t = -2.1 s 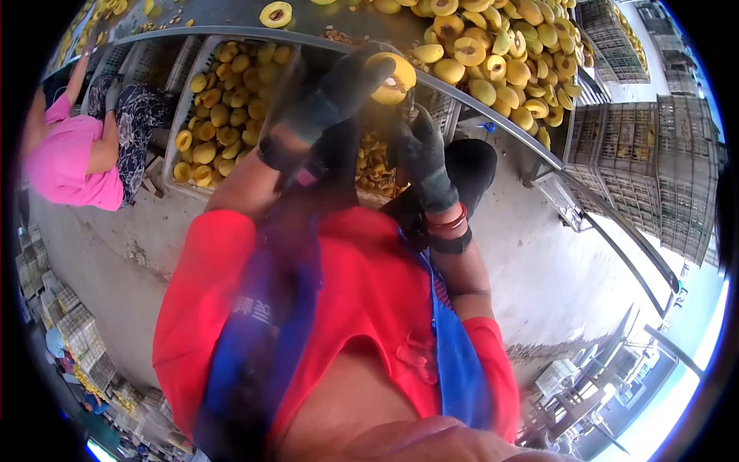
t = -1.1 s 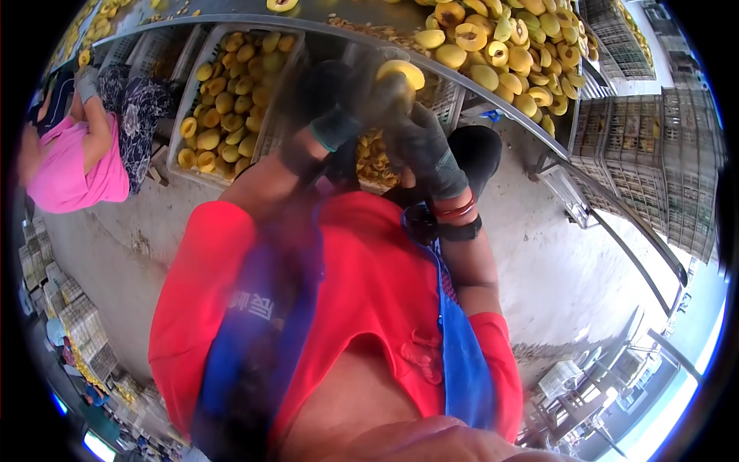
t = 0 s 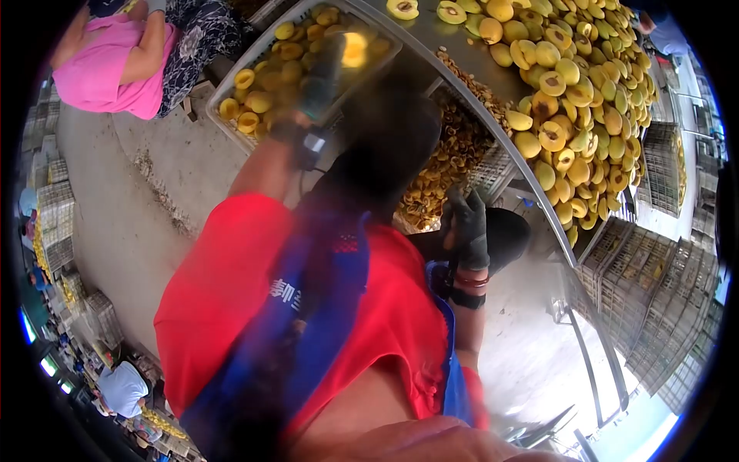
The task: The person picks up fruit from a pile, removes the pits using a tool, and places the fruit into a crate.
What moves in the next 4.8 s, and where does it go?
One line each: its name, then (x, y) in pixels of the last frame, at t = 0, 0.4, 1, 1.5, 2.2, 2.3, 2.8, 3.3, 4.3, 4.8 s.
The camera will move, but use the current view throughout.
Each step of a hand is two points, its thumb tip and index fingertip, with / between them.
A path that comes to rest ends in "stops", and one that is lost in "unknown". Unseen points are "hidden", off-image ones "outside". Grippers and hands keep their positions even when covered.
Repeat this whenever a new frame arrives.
yellow-green peach half: (403, 8) (403, 8) (403, 8) (425, 19) (498, 140) (499, 144) (502, 153) (513, 160) (489, 163) (482, 175)
metal pitting tool: (455, 196) (449, 183) hidden hidden (494, 170) (494, 172) (490, 176) (498, 178) (485, 195) (478, 203)
left hand: (347, 56)/(340, 33) (313, 20)/(297, 17) outside (426, 25)/(417, 7) (494, 160)/(506, 140) (496, 161)/(507, 142) (505, 159)/(507, 144) (513, 172)/(523, 158) (494, 167)/(496, 150) (489, 184)/(499, 167)
right hand: (450, 195)/(450, 203) (439, 188)/(439, 191) (434, 188)/(436, 193) (438, 173)/(444, 178) (475, 169)/(483, 176) (475, 173)/(477, 179) (471, 178)/(473, 180) (483, 176)/(483, 175) (471, 198)/(466, 197) (468, 209)/(462, 208)

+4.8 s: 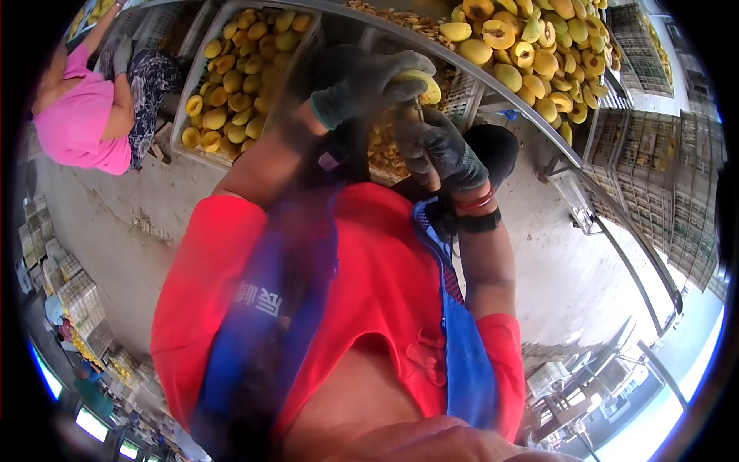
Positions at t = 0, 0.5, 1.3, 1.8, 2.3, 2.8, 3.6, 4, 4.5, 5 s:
yellow-green peach half: (417, 87) (417, 92) (270, 38) hidden hidden hidden hidden hidden hidden hidden
yellow-green peach half: outside outside outside outside outside outside (444, 67) (444, 74) (444, 58) (449, 69)
metal pitting tool: (418, 113) (408, 112) (405, 114) hidden hidden hidden (447, 89) (439, 89) (486, 97) (452, 100)
left hand: (423, 90)/(431, 71) (414, 96)/(425, 73) (261, 32)/(263, 27) (274, 16)/(267, 16) outside outside (424, 65)/(440, 41) (433, 77)/(435, 56) (445, 63)/(447, 41) (449, 77)/(451, 49)
right hand: (408, 123)/(404, 125) (398, 126)/(396, 123) (399, 113)/(399, 115) (401, 122)/(401, 124) (391, 117)/(393, 123) (396, 126)/(404, 127) (421, 99)/(443, 99) (415, 104)/(429, 103) (462, 97)/(468, 92) (427, 104)/(429, 103)

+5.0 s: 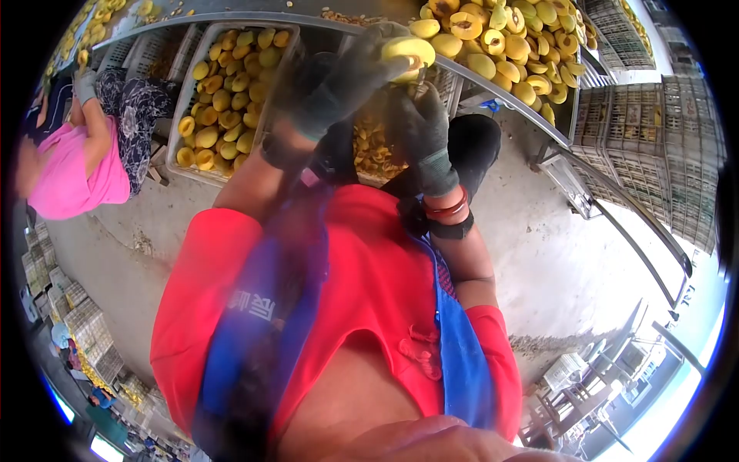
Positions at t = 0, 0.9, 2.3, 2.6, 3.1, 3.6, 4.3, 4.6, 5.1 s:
yellow-green peach half: (408, 55) (394, 64) (385, 88) (370, 63) (244, 40) hidden hidden hidden hidden
metal pitting tool: (419, 88) (404, 90) (378, 115) (364, 91) (368, 86) (390, 100) hidden hidden hidden
left hand: (408, 63)/(408, 38) (398, 74)/(403, 59) (387, 85)/(401, 78) (363, 54)/(375, 55) (247, 40)/(251, 29) (230, 30)/(221, 33) (190, 2)/outside outside outside
right hand: (396, 94)/(399, 94) (384, 98)/(380, 100) (378, 125)/(376, 127) (357, 104)/(361, 116) (358, 92)/(360, 98) (381, 111)/(382, 117) (367, 121)/(364, 122) (377, 135)/(377, 131) (381, 121)/(381, 111)

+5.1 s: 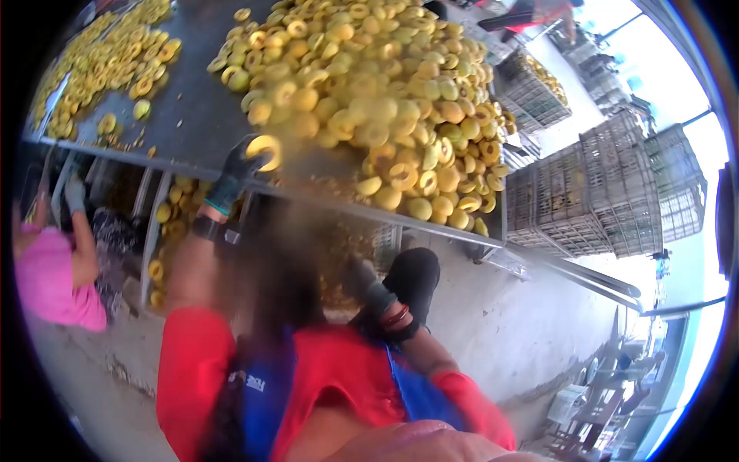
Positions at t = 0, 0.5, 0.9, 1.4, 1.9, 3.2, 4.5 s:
yellow peach half: (263, 152) (337, 240) (358, 254) (354, 252) (345, 255) (279, 237) hidden
metal pitting tool: hidden (359, 260) (372, 281) (364, 280) (362, 275) (354, 277) hidden
left hand: (268, 153)/(266, 141) (329, 244)/(337, 221) (360, 267)/(357, 247) (360, 265)/(349, 245) (342, 270)/(343, 248) (279, 247)/(267, 224) (287, 149)/(283, 130)
right hand: (341, 275)/(339, 266) (344, 275)/(351, 268) (359, 291)/(356, 290) (349, 286)/(347, 289) (349, 282)/(348, 280) (347, 292)/(347, 294) (341, 281)/(342, 280)

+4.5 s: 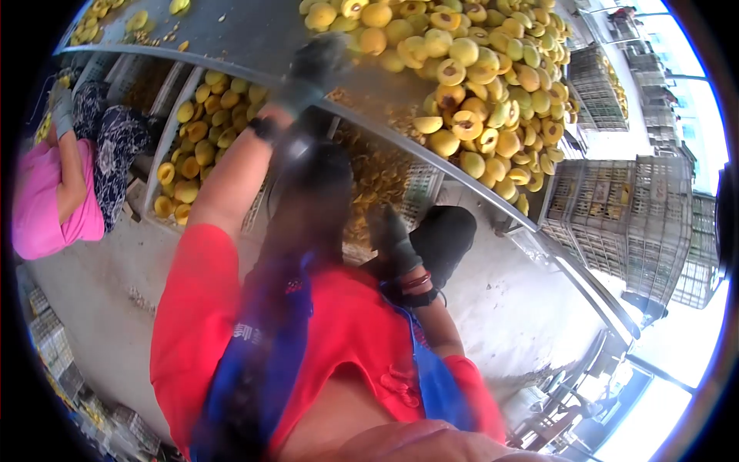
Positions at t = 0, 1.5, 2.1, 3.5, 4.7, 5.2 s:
orange-yellow peach half: (372, 40) (445, 204) (428, 207) hidden hidden hidden
pale green peach half: hidden (366, 88) (366, 88) (366, 88) (395, 113) (425, 184)
metal pitting tool: hidden (430, 213) (411, 229) (389, 214) (424, 198) (433, 208)
left hand: (348, 60)/(349, 37) (442, 209)/(450, 175) (428, 207)/(428, 176) (253, 99)/(243, 92) (380, 117)/(390, 93) (433, 196)/(434, 176)
right hand: (368, 218)/(369, 217) (409, 225)/(403, 215) (405, 237)/(400, 225) (378, 215)/(384, 218) (404, 209)/(419, 201) (414, 215)/(431, 210)

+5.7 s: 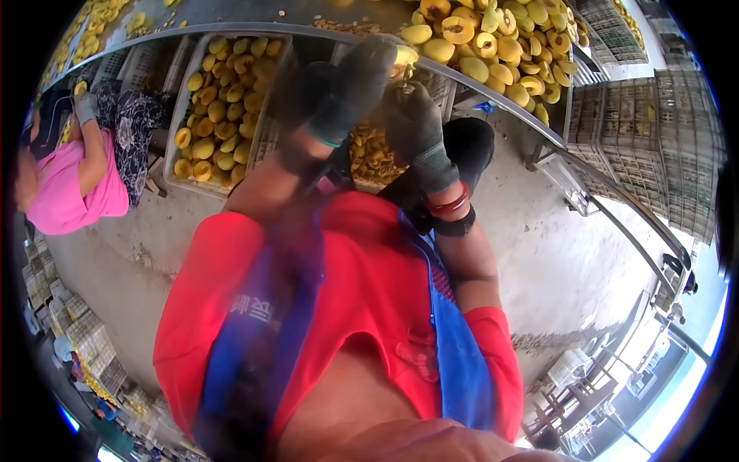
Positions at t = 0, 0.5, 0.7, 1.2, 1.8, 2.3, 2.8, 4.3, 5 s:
pale green peach half: (402, 59) (402, 65) (403, 66) (394, 65) (394, 71) (391, 79) (385, 84) hidden hidden
metal pitting tool: (405, 84) (398, 91) (396, 91) (394, 92) (387, 97) (384, 103) (376, 109) (381, 113) hidden
left hand: (396, 68)/(397, 50) (391, 71)/(392, 55) (392, 65)/(398, 57) (388, 61)/(395, 54) (382, 58)/(395, 51) (386, 69)/(397, 60) (384, 77)/(392, 64) (230, 53)/(219, 54) outside
right hand: (382, 101)/(391, 95) (375, 108)/(384, 94) (372, 108)/(382, 94) (371, 104)/(379, 92) (369, 114)/(370, 106) (366, 120)/(366, 114) (361, 125)/(359, 116) (375, 119)/(374, 121) (341, 77)/(346, 70)

